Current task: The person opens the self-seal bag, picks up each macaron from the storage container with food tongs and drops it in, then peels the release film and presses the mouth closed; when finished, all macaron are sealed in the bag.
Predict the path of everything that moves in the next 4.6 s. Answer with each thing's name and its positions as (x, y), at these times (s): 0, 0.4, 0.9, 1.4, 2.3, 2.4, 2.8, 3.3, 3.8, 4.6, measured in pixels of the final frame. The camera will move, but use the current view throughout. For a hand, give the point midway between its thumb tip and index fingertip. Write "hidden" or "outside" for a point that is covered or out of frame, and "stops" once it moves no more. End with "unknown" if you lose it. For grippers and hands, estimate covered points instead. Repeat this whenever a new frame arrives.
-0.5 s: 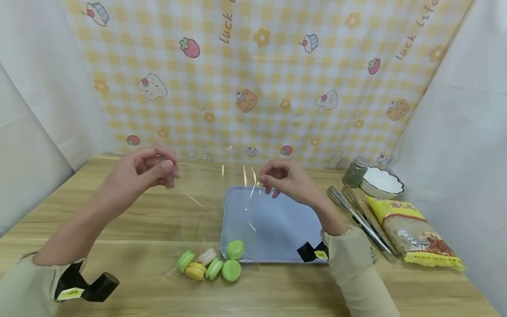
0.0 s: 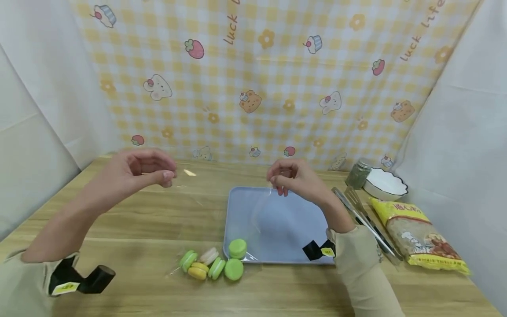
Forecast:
left hand: (167, 173) (159, 175) (160, 169) (156, 174) (150, 177) (149, 176) (158, 178) (156, 169) (161, 171) (156, 170)
right hand: (266, 180) (264, 177) (272, 169) (276, 177) (276, 182) (275, 182) (271, 184) (268, 169) (183, 186) (244, 197)

